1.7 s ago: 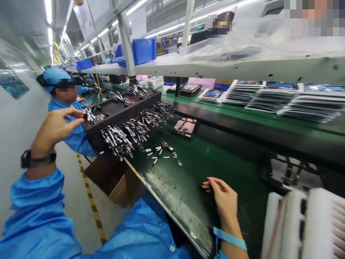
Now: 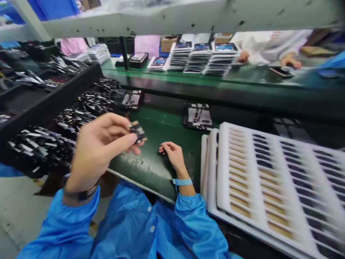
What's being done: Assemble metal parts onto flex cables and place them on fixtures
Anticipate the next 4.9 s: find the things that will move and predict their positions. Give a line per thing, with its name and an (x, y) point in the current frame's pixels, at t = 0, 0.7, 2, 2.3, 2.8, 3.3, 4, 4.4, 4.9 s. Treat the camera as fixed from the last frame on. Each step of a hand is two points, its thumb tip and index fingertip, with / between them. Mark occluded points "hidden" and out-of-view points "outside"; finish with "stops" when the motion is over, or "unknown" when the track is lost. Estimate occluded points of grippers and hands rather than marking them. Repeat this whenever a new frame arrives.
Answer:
flex cable with small board and metal contacts: (137, 132) (163, 140) stops
left hand: (132, 136)/(123, 126) (166, 138)/(163, 137) (169, 137)/(164, 139) stops

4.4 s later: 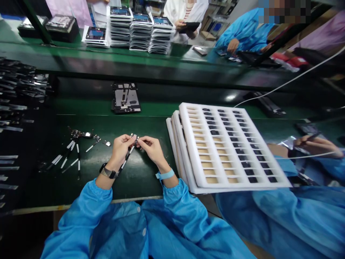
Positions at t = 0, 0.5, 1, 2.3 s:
flex cable with small board and metal contacts: (132, 143) (132, 144) (133, 145) (99, 143)
left hand: (139, 137)/(133, 142) (139, 139)/(133, 143) (139, 139)/(132, 143) (103, 138)/(100, 142)

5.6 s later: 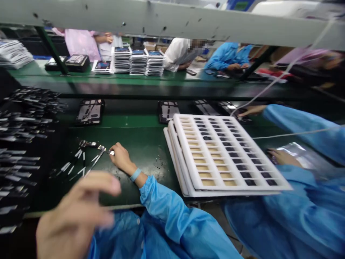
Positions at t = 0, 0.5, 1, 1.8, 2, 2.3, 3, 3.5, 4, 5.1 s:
flex cable with small board and metal contacts: (102, 150) (103, 154) (103, 156) (137, 140) (134, 140) (142, 131) (154, 116) (152, 117) (145, 118) (136, 118)
black tablet chassis with silver plate: (169, 112) (169, 112) (169, 112) (169, 112) (169, 112) (169, 112) (169, 112) (169, 112) (154, 108) (142, 112)
right hand: (111, 155)/(109, 152) (112, 156)/(111, 155) (111, 153)/(114, 152) (144, 134)/(143, 137) (145, 134)/(144, 136) (144, 135)/(144, 136) (142, 138)/(141, 139) (141, 139)/(140, 139) (140, 140)/(139, 140) (138, 142)/(137, 143)

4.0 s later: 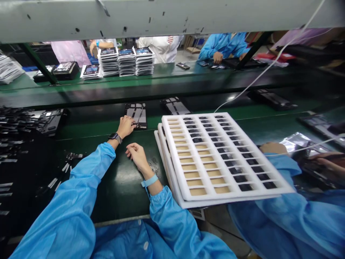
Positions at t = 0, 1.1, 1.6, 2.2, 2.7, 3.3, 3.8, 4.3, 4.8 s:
flex cable with small board and metal contacts: (135, 122) (125, 123) (123, 122) (116, 133) (9, 189) stops
black tablet chassis with silver plate: (135, 116) (127, 119) (124, 120) (112, 129) (13, 181) stops
left hand: (135, 125)/(136, 124) (126, 129)/(126, 126) (123, 128)/(123, 126) (120, 140)/(119, 135) unknown
right hand: (128, 148)/(127, 148) (126, 150)/(126, 151) (125, 151)/(125, 152) (125, 154)/(127, 154) (124, 158)/(127, 156) (125, 158)/(128, 156) (124, 159)/(127, 157) (126, 155)/(129, 154) (126, 155)/(129, 154)

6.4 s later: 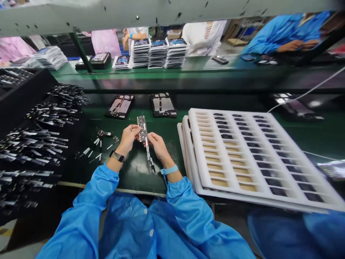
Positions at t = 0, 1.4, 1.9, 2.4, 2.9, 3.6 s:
left hand: (144, 127)/(138, 128) (141, 134)/(139, 138) (142, 134)/(139, 138) (142, 132)/(139, 139) stops
right hand: (148, 133)/(146, 140) (141, 137)/(143, 145) stops

